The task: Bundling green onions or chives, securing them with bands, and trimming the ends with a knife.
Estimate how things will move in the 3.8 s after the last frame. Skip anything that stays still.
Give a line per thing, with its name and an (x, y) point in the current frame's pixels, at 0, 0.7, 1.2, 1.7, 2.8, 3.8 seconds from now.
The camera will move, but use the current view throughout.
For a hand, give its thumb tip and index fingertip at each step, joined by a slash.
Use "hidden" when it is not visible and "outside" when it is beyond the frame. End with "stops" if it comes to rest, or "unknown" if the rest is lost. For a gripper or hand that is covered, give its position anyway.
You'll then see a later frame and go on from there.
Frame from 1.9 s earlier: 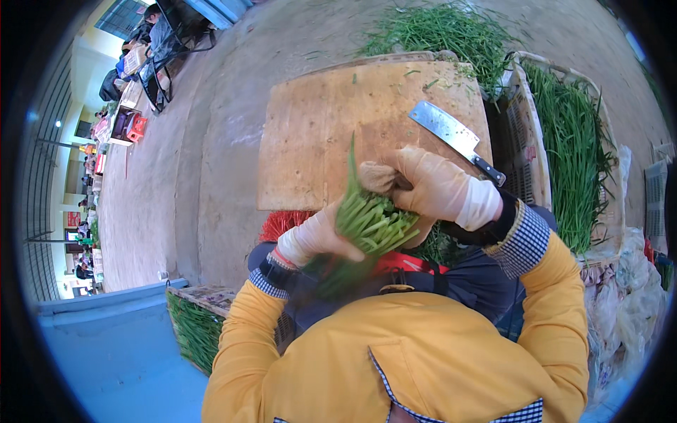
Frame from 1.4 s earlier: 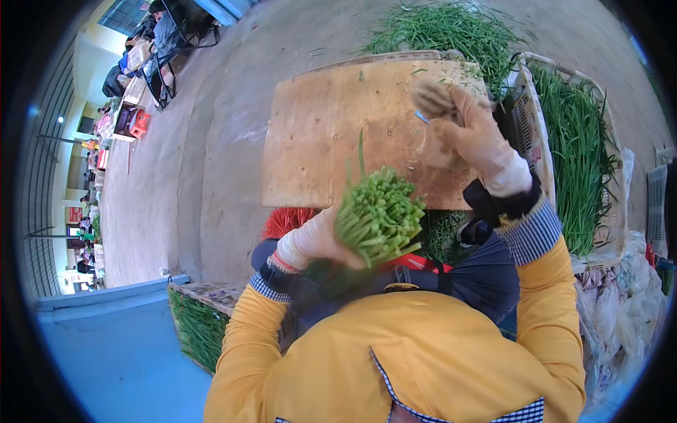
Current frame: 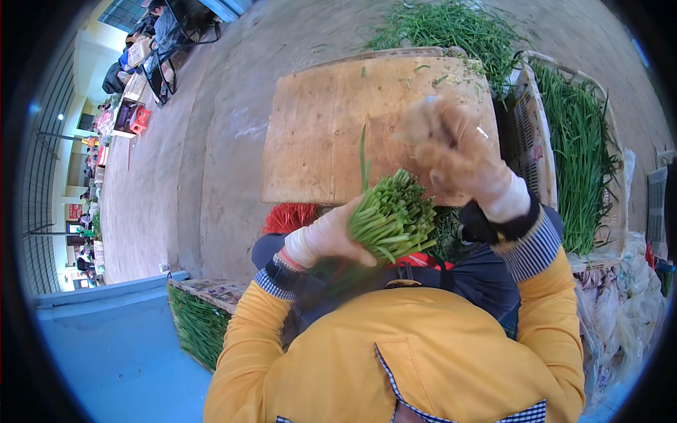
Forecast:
beige cloth rag: (428, 137) (459, 154) (430, 166) (428, 152) (397, 176) (483, 161)
left hand: (380, 268)/(393, 199) (387, 269)/(401, 201) (387, 273)/(402, 200) (391, 265)/(402, 201) (365, 268)/(382, 213) (359, 270)/(386, 211)
right hand: (431, 132)/(423, 109) (454, 136)/(455, 130) (437, 163)/(434, 144) (421, 156)/(419, 144) (413, 194)/(403, 181) (401, 202)/(395, 186)

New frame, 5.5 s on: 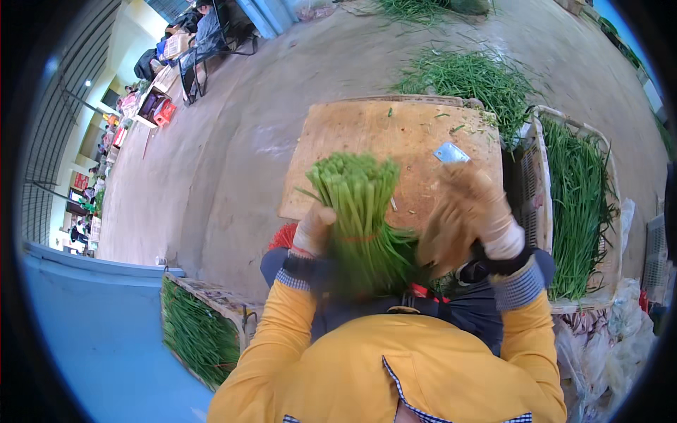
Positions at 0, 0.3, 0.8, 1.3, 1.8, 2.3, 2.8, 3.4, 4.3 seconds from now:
banded bunch of green chives: (363, 227) (375, 243) (390, 236) (392, 229) (395, 239) (383, 232) (373, 234) (380, 235) (380, 233)
beige cloth rag: (446, 224) (473, 129) (450, 199) (466, 135) (468, 98) (487, 160) (471, 206) (459, 197) (455, 187)
left hand: (331, 220)/(360, 183) (349, 238)/(383, 204) (371, 240)/(416, 198) (377, 221)/(412, 187) (391, 228)/(403, 192) (365, 223)/(397, 193) (357, 205)/(381, 200) (370, 206)/(386, 197) (361, 209)/(383, 199)
right hand: (442, 190)/(433, 173) (410, 198)/(382, 188) (444, 168)/(435, 166) (436, 157)/(421, 151) (420, 178)/(408, 165) (453, 192)/(440, 161) (443, 178)/(435, 151) (419, 194)/(415, 169) (459, 143)/(450, 137)

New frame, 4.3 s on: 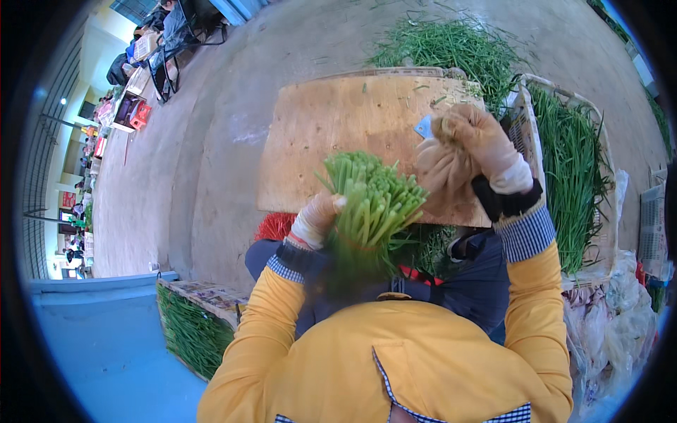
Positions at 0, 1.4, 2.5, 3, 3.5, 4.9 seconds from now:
banded bunch of green chives: (365, 222) (366, 239) (376, 234) (377, 249) (370, 233) (378, 229)
beige cloth rag: (446, 169) (415, 174) (425, 164) (400, 204) (438, 148) (423, 151)
left hand: (342, 198)/(367, 183) (358, 209)/(371, 190) (373, 226)/(386, 200) (388, 225)/(404, 187) (365, 218)/(380, 193) (381, 220)/(386, 188)
right hand: (450, 119)/(439, 113) (407, 186)/(381, 176) (410, 148)/(402, 138) (390, 205)/(385, 189) (423, 88)/(415, 79) (421, 109)/(415, 91)

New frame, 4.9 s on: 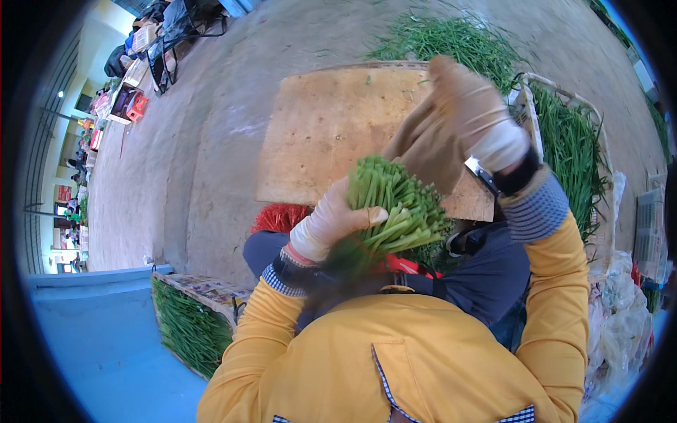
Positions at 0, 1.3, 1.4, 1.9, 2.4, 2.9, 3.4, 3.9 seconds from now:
banded bunch of green chives: (383, 220) (336, 212) (334, 213) (347, 238) (346, 203) (363, 178) (363, 208) (372, 205)
beige cloth rag: (428, 143) (392, 114) (394, 121) (329, 166) (412, 166) (439, 183) (451, 168) (436, 122)
left hand: (387, 211)/(390, 178) (313, 194)/(328, 174) (306, 184)/(328, 166) (361, 190)/(360, 157) (323, 184)/(351, 158) (401, 221)/(329, 135) (358, 228)/(362, 175) (369, 224)/(377, 157)
right hand: (428, 101)/(421, 83) (387, 98)/(392, 75) (393, 98)/(395, 75) (364, 201)/(344, 169) (418, 210)/(403, 139) (363, 203)/(356, 156) (468, 153)/(455, 135) (440, 114)/(430, 97)

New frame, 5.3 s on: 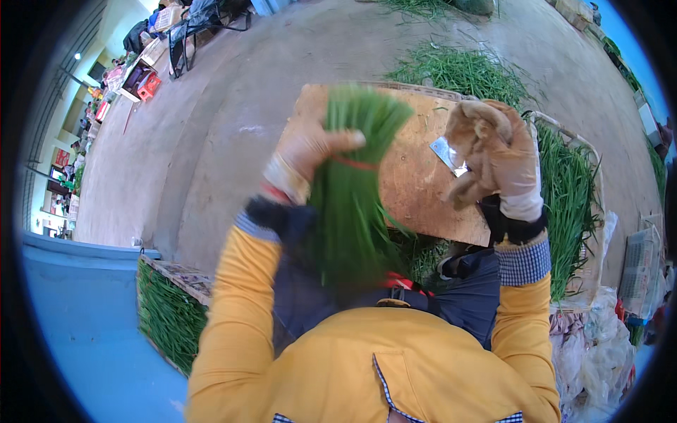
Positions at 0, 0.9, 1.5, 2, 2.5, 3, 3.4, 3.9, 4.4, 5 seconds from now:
banded bunch of green chives: (352, 180) (329, 169) (329, 154) (327, 154) (331, 109) (362, 178) (363, 177) (356, 204) (370, 212) (377, 214)
beige cloth rag: (474, 148) (465, 199) (417, 176) (422, 174) (446, 151) (439, 148) stops
left hand: (361, 137)/(365, 104) (355, 205)/(382, 152) (364, 182)/(385, 142) (364, 182)/(384, 144) (337, 126)/(354, 89) (357, 203)/(361, 127) (383, 224)/(363, 142) (375, 235)/(359, 175) (379, 244)/(369, 181) (384, 247)/(381, 178)
right hand: (472, 146)/(471, 113) (481, 174)/(485, 158) (422, 188)/(408, 174) (430, 190)/(417, 181) (433, 127)/(451, 80) (365, 200)/(382, 130) (359, 221)/(381, 158) (432, 150)/(419, 127) (416, 153)/(408, 141) (424, 164)/(407, 163)

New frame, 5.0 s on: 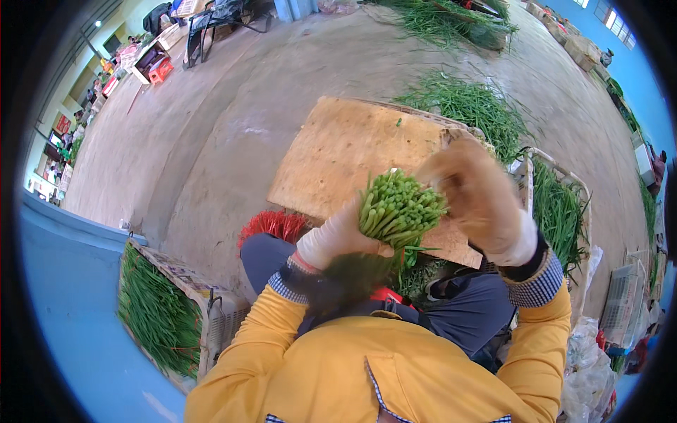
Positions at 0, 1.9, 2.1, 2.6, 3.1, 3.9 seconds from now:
banded bunch of green chives: (389, 224) (392, 243) (389, 232) (395, 228) (402, 248) (413, 248)
left hand: (393, 255)/(396, 191) (398, 269)/(410, 219) (388, 257)/(401, 206) (398, 248)/(410, 199) (397, 268)/(423, 213) (406, 273)/(438, 233)
right hand: (446, 181)/(433, 178) (413, 195)/(409, 190) (470, 132)/(469, 130) (460, 161)/(447, 148) (442, 205)/(413, 200) (428, 203)/(412, 189)

